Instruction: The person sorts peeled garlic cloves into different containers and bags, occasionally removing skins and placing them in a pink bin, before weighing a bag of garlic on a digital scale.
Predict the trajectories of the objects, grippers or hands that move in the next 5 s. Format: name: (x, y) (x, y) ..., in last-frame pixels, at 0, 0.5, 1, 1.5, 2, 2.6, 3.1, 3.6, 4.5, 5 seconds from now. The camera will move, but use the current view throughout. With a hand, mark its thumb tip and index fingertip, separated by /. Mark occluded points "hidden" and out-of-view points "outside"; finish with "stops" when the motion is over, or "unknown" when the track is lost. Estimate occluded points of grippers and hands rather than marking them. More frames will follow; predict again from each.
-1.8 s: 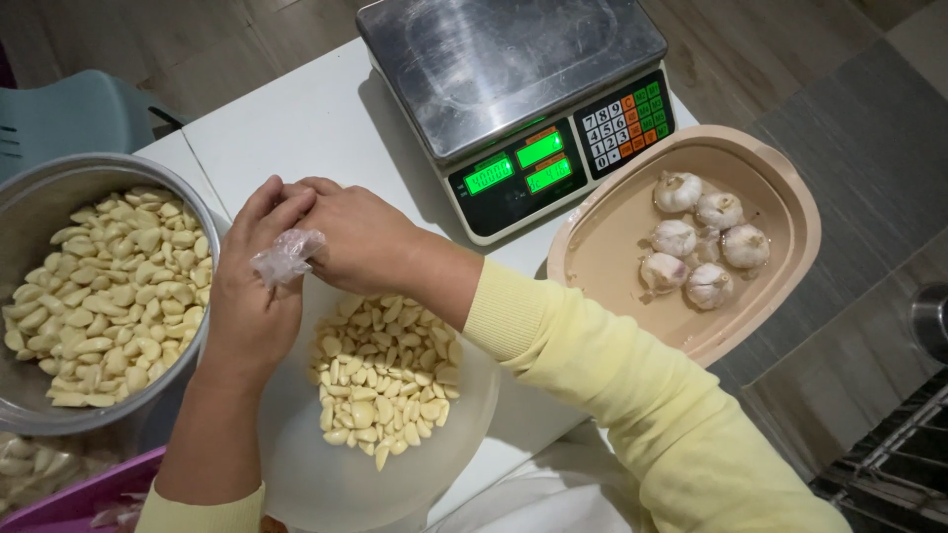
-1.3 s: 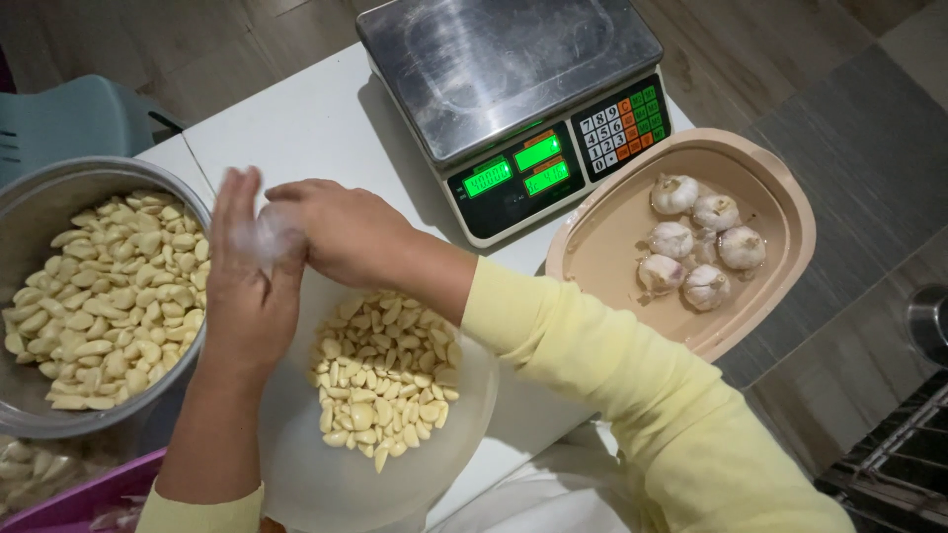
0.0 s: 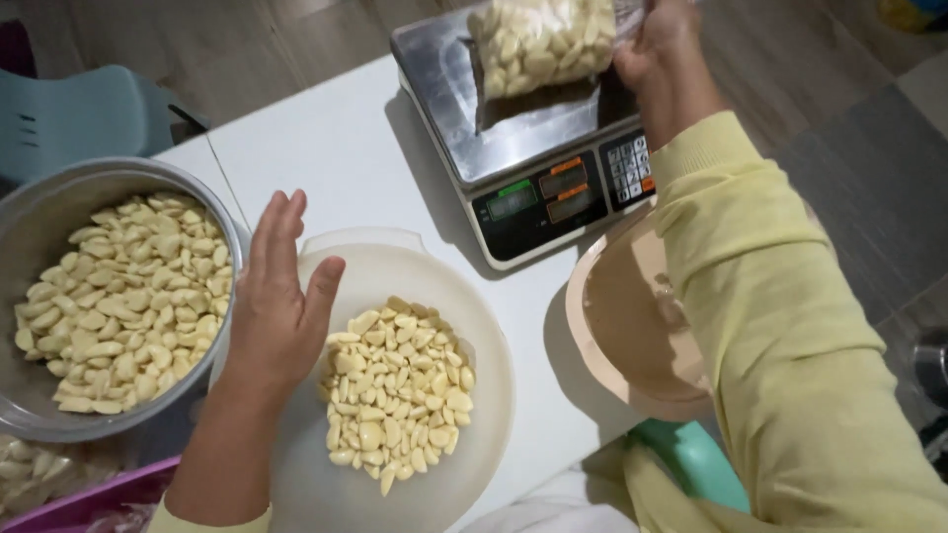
left hand: (334, 262)/(300, 197) (338, 260)/(301, 198) (342, 261)/(313, 204) (347, 267)/(325, 214) (350, 266)/(329, 213) (351, 268)/(332, 215) stops

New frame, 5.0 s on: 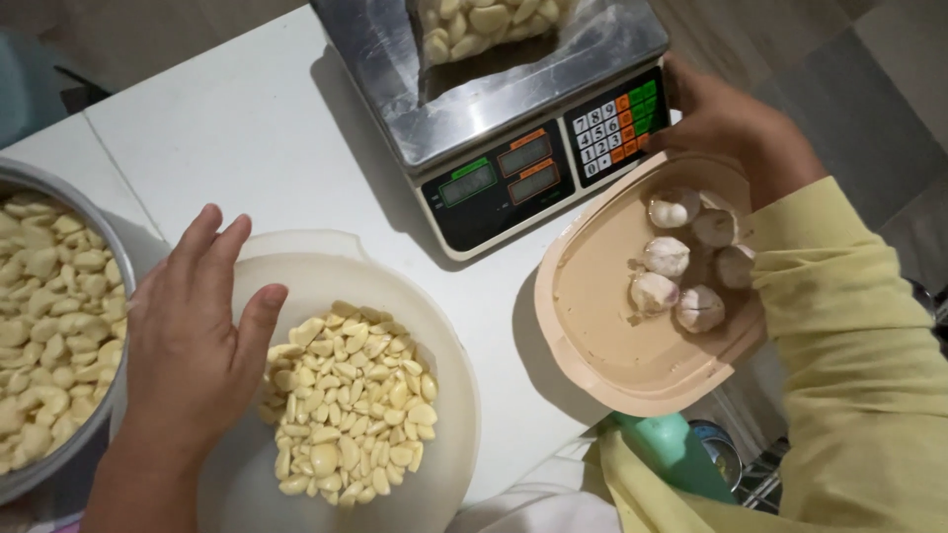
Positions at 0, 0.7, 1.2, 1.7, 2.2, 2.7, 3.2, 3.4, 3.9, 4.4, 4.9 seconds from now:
handful of peeled garlic cloves: hidden hidden hidden hidden hidden hidden hidden hidden hidden (256, 463) (231, 462)
left hand: (273, 289)/(244, 224) (248, 286)/(225, 227) (252, 402)/(293, 384) (281, 438)/(319, 415) (248, 419)/(282, 411) (311, 469)/(315, 463) (286, 469)/(322, 442) (303, 472)/(305, 479) (297, 477)/(315, 459) (295, 474)/(302, 465) (320, 480)/(314, 472)
right hand: (647, 148)/(630, 67) (637, 102)/(645, 34) (528, 408)/(482, 320) (412, 430)/(371, 393) (356, 473)/(346, 467) (376, 434)/(359, 424) (403, 391)/(360, 407) (390, 473)/(378, 458) (409, 448)/(397, 452) (410, 333)/(386, 346) (430, 304)/(394, 302)

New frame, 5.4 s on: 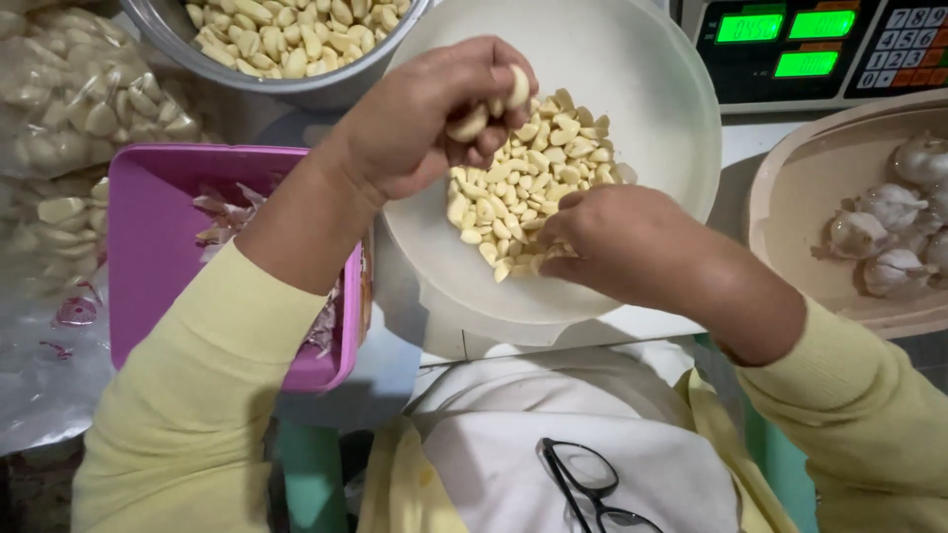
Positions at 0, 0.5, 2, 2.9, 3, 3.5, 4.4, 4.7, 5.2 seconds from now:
handful of peeled garlic cloves: (489, 107) (458, 88) (480, 94) (476, 91) (471, 88) (463, 87) (455, 71) (458, 80) (460, 72)
few peeled garlic cloves: hidden hidden (608, 103) (619, 79) (612, 82) (574, 24) hidden hidden hidden
left hand: (514, 83)/(522, 94) (486, 32)/(494, 56) (541, 105)/(548, 101) (521, 95)/(533, 79) (507, 86)/(527, 85) (494, 22)/(526, 46) (477, 18)/(477, 28) (475, 25)/(486, 38) (475, 14)/(488, 26)
right hand: (546, 271)/(538, 255) (541, 204)/(549, 230) (552, 129)/(568, 109) (577, 97)/(600, 70) (576, 97)/(599, 68) (499, 47)/(508, 13) (563, 173)/(555, 166) (572, 166)/(540, 158) (585, 175)/(584, 186)

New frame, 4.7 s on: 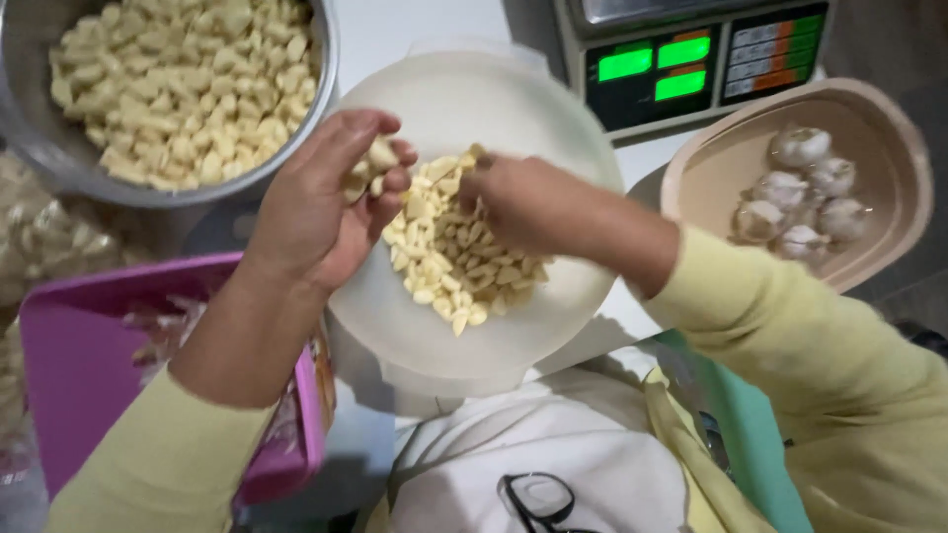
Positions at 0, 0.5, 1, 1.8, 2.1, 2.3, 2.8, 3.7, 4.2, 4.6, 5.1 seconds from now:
left hand: (374, 118)/(388, 125) (371, 112)/(387, 117) (369, 116)/(388, 121) (368, 115)/(391, 122) (366, 113)/(390, 121) (373, 125)/(386, 119) (333, 90)/(377, 102) (366, 116)/(377, 113) stops
right hand: (499, 214)/(468, 212) (511, 224)/(513, 232) (534, 240)/(537, 237) (417, 201)/(410, 197) (423, 208)/(429, 202) (453, 156)/(453, 152) (394, 157)/(362, 125) (451, 271)/(405, 260) (472, 191)/(458, 207) (495, 284)/(488, 259) (500, 288)/(476, 276)

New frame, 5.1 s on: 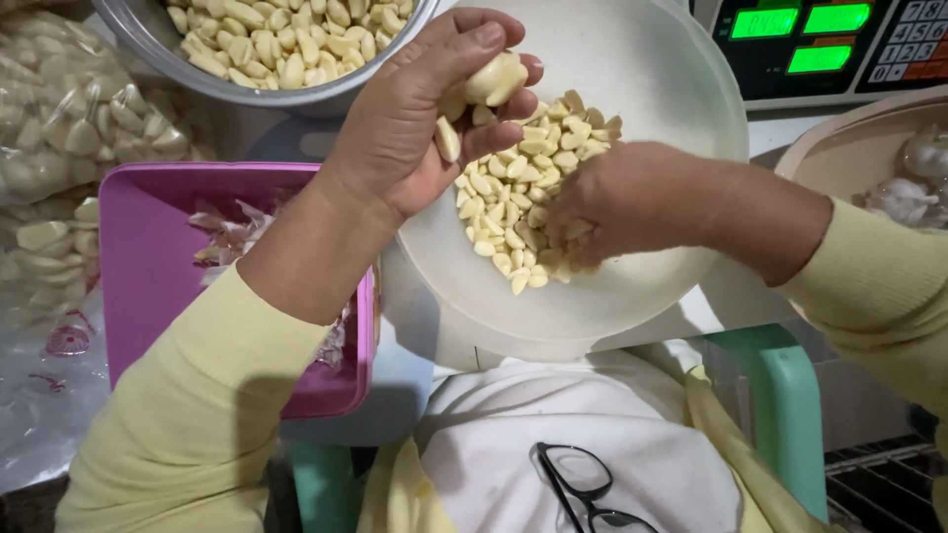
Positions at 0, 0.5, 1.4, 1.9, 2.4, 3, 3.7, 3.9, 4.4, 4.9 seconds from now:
handful of peeled garlic cloves: (480, 92) (487, 94) (491, 95) (473, 51) (600, 178) (628, 190) (817, 127) (809, 126) (801, 133) (803, 137)
left hand: (501, 33)/(510, 33) (508, 40)/(515, 38) (514, 41)/(522, 39) outside (632, 164)/(627, 110) (709, 206)/(670, 56) (532, 240)/(551, 245) (525, 230)/(531, 236) (492, 177)/(506, 178) (627, 240)/(634, 221)
right hand: (575, 253)/(550, 237) (571, 280)/(575, 258) (546, 260)/(542, 256) outside (654, 158)/(610, 107) (662, 134)/(644, 110) (886, 94)/(895, 54) (882, 91)/(876, 48) (868, 100)/(869, 60) (865, 106)/(869, 65)

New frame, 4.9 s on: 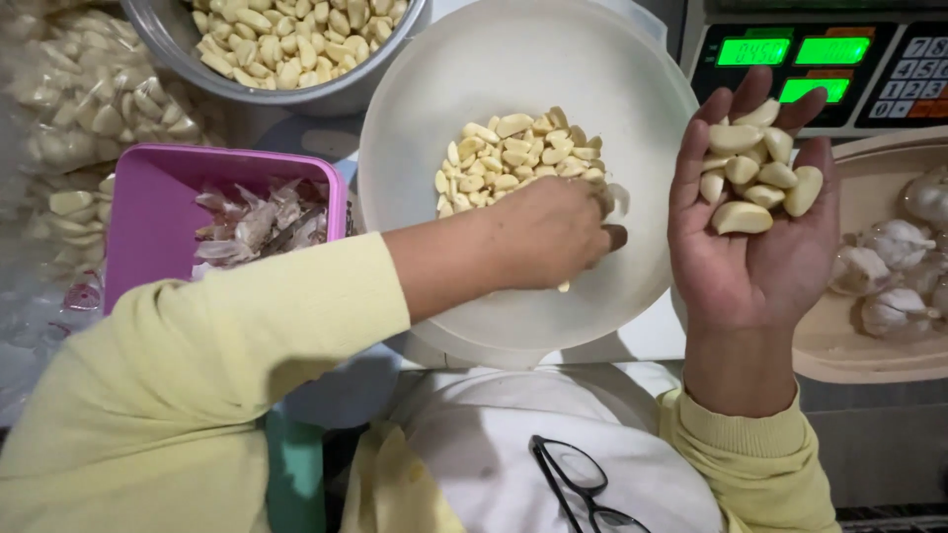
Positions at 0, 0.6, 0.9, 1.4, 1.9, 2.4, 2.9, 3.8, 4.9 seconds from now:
left hand: (591, 254)/(601, 237) (496, 179)/(520, 173) (501, 182)/(542, 183) (544, 113)/(536, 148) (505, 181)/(526, 185) (521, 63)/(530, 73) (505, 173)/(500, 182) (563, 123)/(552, 135) (503, 191)/(497, 199)

